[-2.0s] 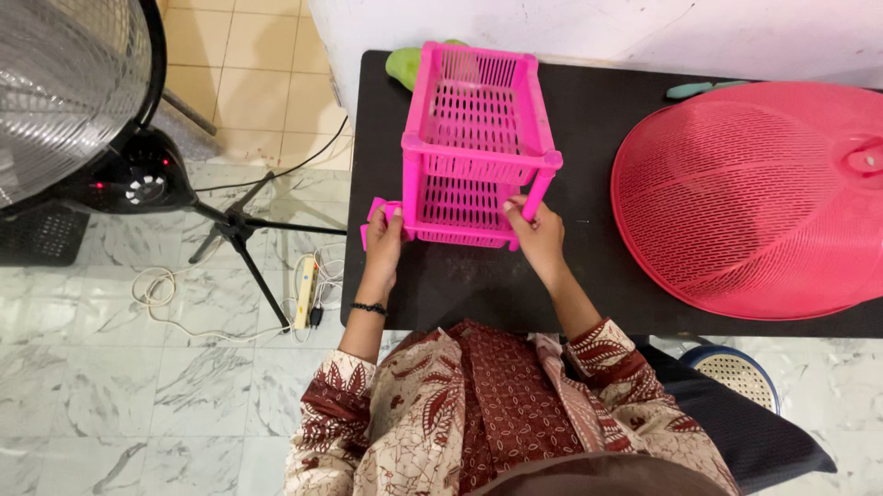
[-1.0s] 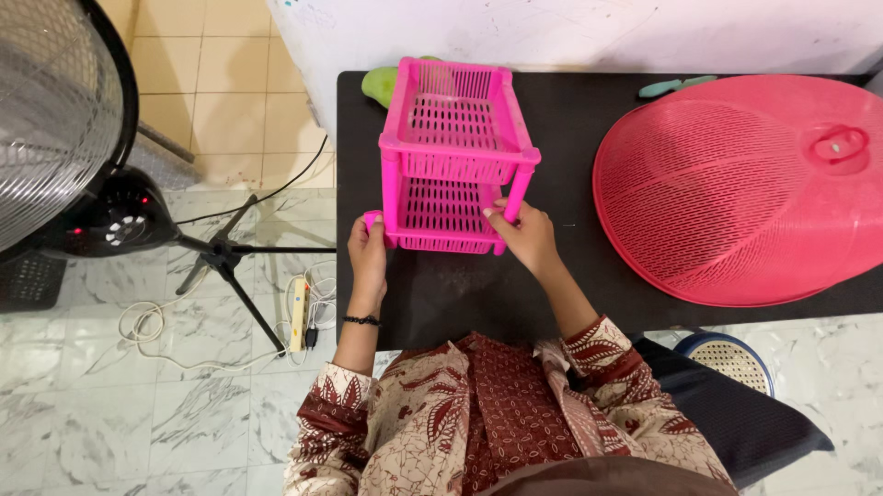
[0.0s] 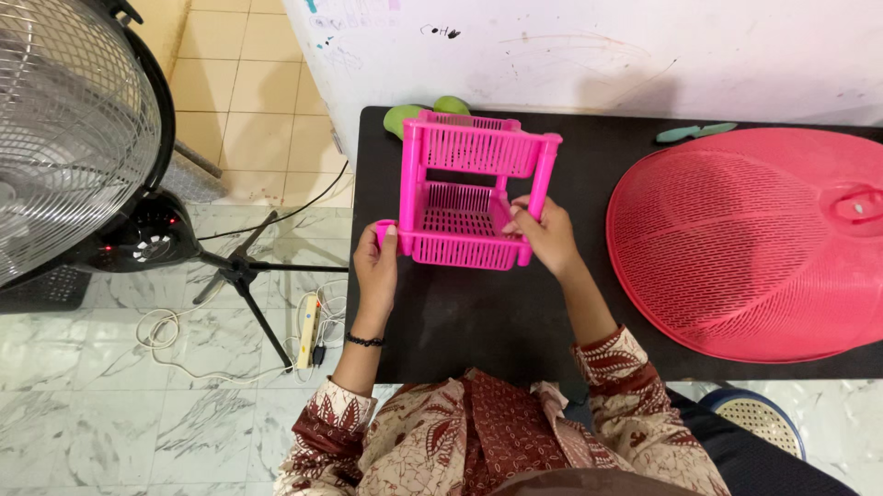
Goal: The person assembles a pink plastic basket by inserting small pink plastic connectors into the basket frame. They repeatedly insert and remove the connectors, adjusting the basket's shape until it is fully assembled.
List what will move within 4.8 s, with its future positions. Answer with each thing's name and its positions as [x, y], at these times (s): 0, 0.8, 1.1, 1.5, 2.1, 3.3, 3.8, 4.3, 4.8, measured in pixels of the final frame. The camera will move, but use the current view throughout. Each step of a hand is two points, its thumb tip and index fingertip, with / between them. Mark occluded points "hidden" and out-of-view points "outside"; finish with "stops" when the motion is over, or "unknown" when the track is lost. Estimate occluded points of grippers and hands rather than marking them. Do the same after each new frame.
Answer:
pink two-tier plastic basket rack: [472, 190] [468, 175] [462, 177] [457, 173] [444, 170] [449, 179] [442, 192] [441, 207] [437, 200]
small pink plastic connector: [385, 229] [377, 220] [374, 227] [373, 249] [371, 252] [373, 249] [369, 258] [365, 266] [362, 273]
left hand: [390, 229]/[396, 225] [382, 219]/[388, 212] [377, 227]/[380, 211] [369, 243]/[377, 227] [367, 248]/[369, 230] [366, 249]/[368, 231] [359, 241]/[369, 234] [357, 236]/[368, 247] [347, 255]/[352, 254]
right hand: [518, 211]/[513, 206] [515, 184]/[512, 181] [511, 183]/[507, 178] [507, 180]/[503, 173] [496, 180]/[492, 171] [500, 196]/[498, 183] [492, 219]/[491, 201] [478, 244]/[481, 226] [470, 252]/[476, 232]

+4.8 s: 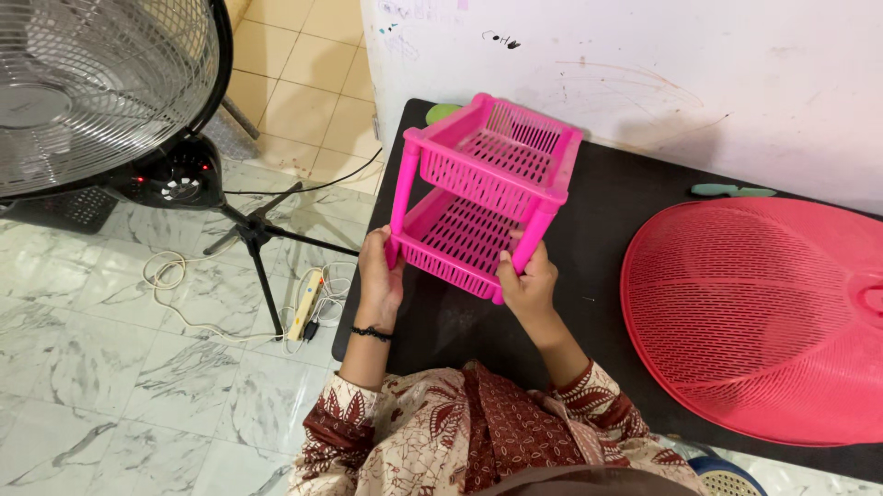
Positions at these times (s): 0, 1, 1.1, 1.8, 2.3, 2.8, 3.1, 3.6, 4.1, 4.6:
pink two-tier plastic basket rack: [483, 197] [492, 176] [492, 175] [500, 176] [497, 172] [499, 175] [514, 172] [512, 169] [516, 176] [516, 197]
small pink plastic connector: [392, 252] [391, 202] [391, 198] [399, 183] [396, 165] [397, 163] [415, 138] [411, 139] [416, 148] [420, 152]
small pink plastic connector: hidden [380, 269] [380, 269] [382, 255] [473, 258] [476, 266] [478, 262] [470, 256] [490, 264] [482, 279]
left hand: [383, 232]/[387, 232] [377, 244]/[364, 240] [380, 256]/[368, 237] [389, 264]/[378, 238] [478, 266]/[474, 238] [482, 272]/[476, 248] [481, 272]/[473, 253] [480, 266]/[456, 238] [496, 265]/[484, 248] [486, 282]/[476, 259]
right hand: [505, 252]/[516, 234] [532, 206]/[535, 199] [533, 204]/[536, 198] [539, 201]/[540, 192] [536, 191]/[535, 184] [534, 194]/[533, 186] [536, 199]/[541, 186] [532, 204]/[537, 187] [538, 211]/[541, 194] [537, 233]/[535, 216]

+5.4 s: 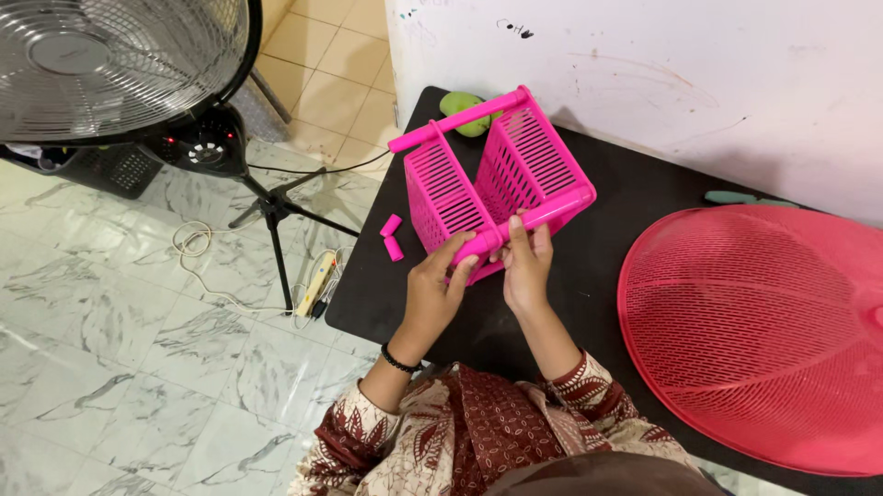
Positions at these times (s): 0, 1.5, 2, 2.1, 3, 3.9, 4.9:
pink two-tier plastic basket rack: [497, 179] [499, 190] [508, 240] [508, 237] [501, 218] stops
small pink plastic connector: [402, 142] [398, 141] [417, 151] [420, 152] [448, 167] [444, 175] [446, 177]
small pink plastic connector: [468, 251] [483, 228] [433, 158] [439, 153] [462, 126] stops
left hand: [475, 257]/[468, 233] [503, 224]/[494, 206] [447, 197]/[434, 168] [437, 218]/[423, 193] [441, 274]/[430, 258] [434, 281]/[430, 267] [416, 251]/[396, 239]
right hand: [517, 220]/[517, 214] [559, 228]/[558, 218] [564, 217]/[560, 217] [565, 216]/[562, 222] [554, 200]/[546, 206] [581, 276]/[561, 264] [587, 299]/[586, 276]

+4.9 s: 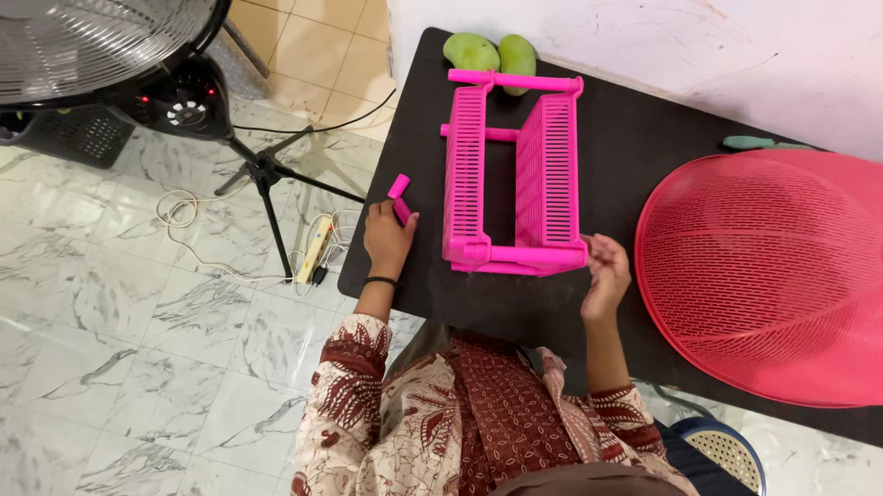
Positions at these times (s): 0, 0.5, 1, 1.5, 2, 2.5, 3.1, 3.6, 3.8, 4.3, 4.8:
pink two-tier plastic basket rack: [512, 176] [512, 176] [513, 173] [515, 172] [518, 174] [514, 173] [509, 176] [507, 173] [505, 172] [500, 170] [495, 165]
small pink plastic connector: [462, 76] [462, 76] [463, 76] [466, 74] [470, 75] [466, 76] [461, 76] [459, 71] [457, 69] [453, 67] [446, 64]
small pink plastic connector: [403, 211] [407, 215] [423, 239] [430, 259] [442, 249] [450, 244] [452, 246] [455, 247] [453, 246] [439, 244] [432, 244]
small pink plastic connector: [399, 186] [399, 186] [399, 186] [399, 186] [399, 186] [399, 186] [399, 186] [399, 186] [399, 186] [399, 186] [383, 177]
left hand: [416, 215]/[393, 203] [409, 225]/[399, 216] [418, 250]/[416, 236] [422, 258]/[421, 249] [441, 250]/[442, 239] [454, 242]/[454, 234] [476, 252]/[437, 223] [484, 253]/[438, 219] [482, 252]/[437, 220] [439, 241]/[419, 213] [395, 189]/[386, 175]
right hand: [599, 262]/[599, 238] [572, 231]/[583, 214] [563, 227]/[577, 210] [566, 223]/[578, 208] [570, 223]/[581, 207] [567, 224]/[578, 208] [563, 225]/[575, 208] [559, 226]/[571, 209] [558, 226]/[572, 209] [550, 226]/[566, 207] [543, 207]/[560, 176]

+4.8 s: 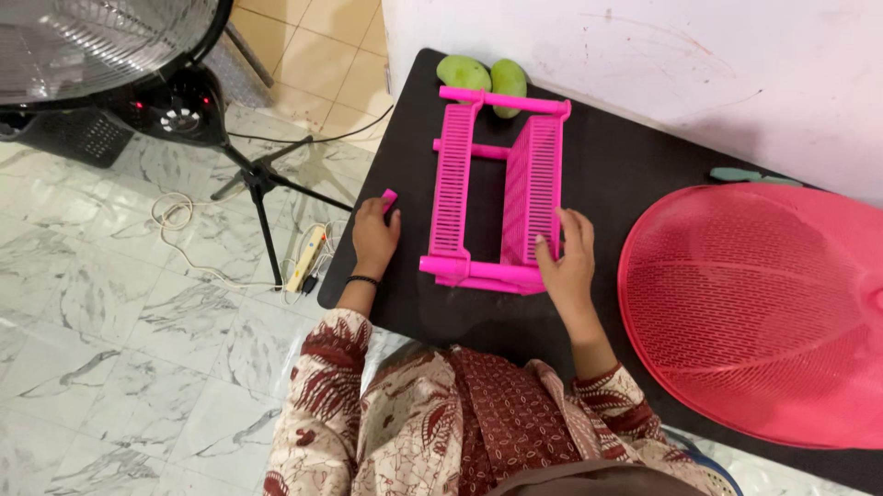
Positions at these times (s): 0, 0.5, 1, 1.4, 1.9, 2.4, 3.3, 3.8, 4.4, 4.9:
pink two-tier plastic basket rack: [497, 193] [497, 193] [497, 193] [497, 193] [500, 202] [518, 196] [521, 202] [519, 199] [519, 201] [526, 217]
small pink plastic connector: [437, 145] [437, 145] [437, 145] [437, 145] [441, 152] [447, 262] [430, 269] [433, 269] [434, 273] [429, 282]
small pink plastic connector: [453, 92] [453, 92] [453, 92] [453, 92] [456, 102] [482, 98] hidden hidden hidden hidden
small pink plastic connector: [433, 265] [433, 265] [433, 265] [433, 265] [439, 271] [443, 151] [458, 108] [460, 105] [463, 107] [471, 121]
small pink plastic connector: [386, 200] [389, 198] [392, 206] [392, 258] [414, 274] [418, 243] [393, 255] [422, 256] [442, 258] [438, 262]
left hand: [397, 211]/[389, 198] [397, 218]/[388, 193] [394, 214]/[387, 200] [398, 259]/[398, 253] [422, 274]/[422, 267] [427, 240]/[427, 231] [405, 248]/[404, 232] [437, 258]/[426, 228] [452, 260]/[444, 228] [446, 262]/[438, 232]
right hand: [543, 237]/[560, 208] [543, 243]/[550, 220] [544, 242]/[551, 220] [581, 277]/[576, 255] [537, 292]/[540, 283] [573, 248]/[572, 235] [606, 197]/[592, 189] [600, 186]/[589, 180] [599, 193]/[587, 185] [579, 239]/[612, 208]

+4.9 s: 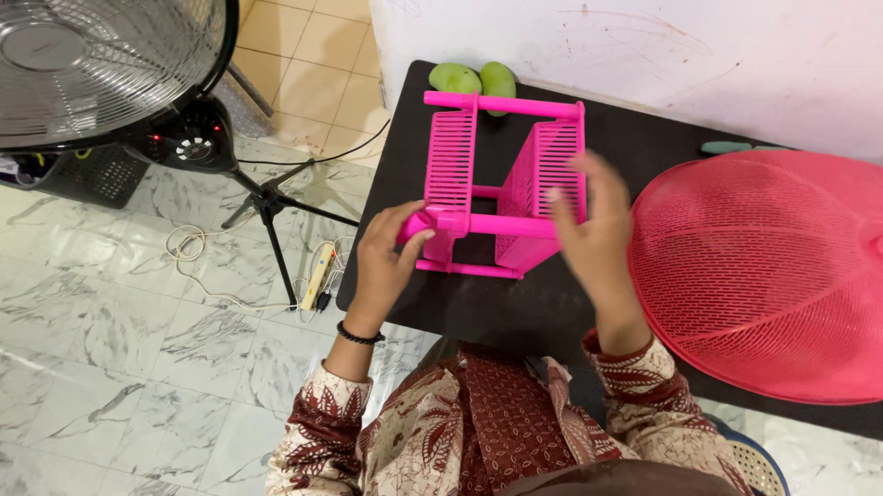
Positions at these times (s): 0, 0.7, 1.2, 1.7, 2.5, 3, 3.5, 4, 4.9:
pink two-tier plastic basket rack: [504, 185] [502, 181] [500, 181] [500, 183] [506, 178] [499, 174] [487, 160] [504, 166] [493, 175]
small pink plastic connector: [439, 98] [437, 96] [434, 98] [434, 97] [445, 96] [439, 88] [404, 78] hidden hidden
small pink plastic connector: [418, 225] [425, 225] [431, 221] [436, 221] [430, 212] [418, 207] [370, 204] hidden hidden
left hand: [431, 233]/[420, 204] [441, 231]/[429, 208] [436, 221]/[435, 203] [437, 216]/[439, 194] [525, 232]/[523, 210] [560, 227]/[563, 200] [506, 226]/[495, 193] [373, 197]/[395, 181] [374, 189]/[395, 192]
right hand: [554, 197]/[581, 163] [472, 234]/[476, 207] [465, 237]/[472, 206] [464, 238]/[470, 209] [562, 255]/[564, 237] [536, 254]/[530, 254] [568, 227]/[564, 220] [599, 206]/[599, 189] [580, 197]/[579, 181]

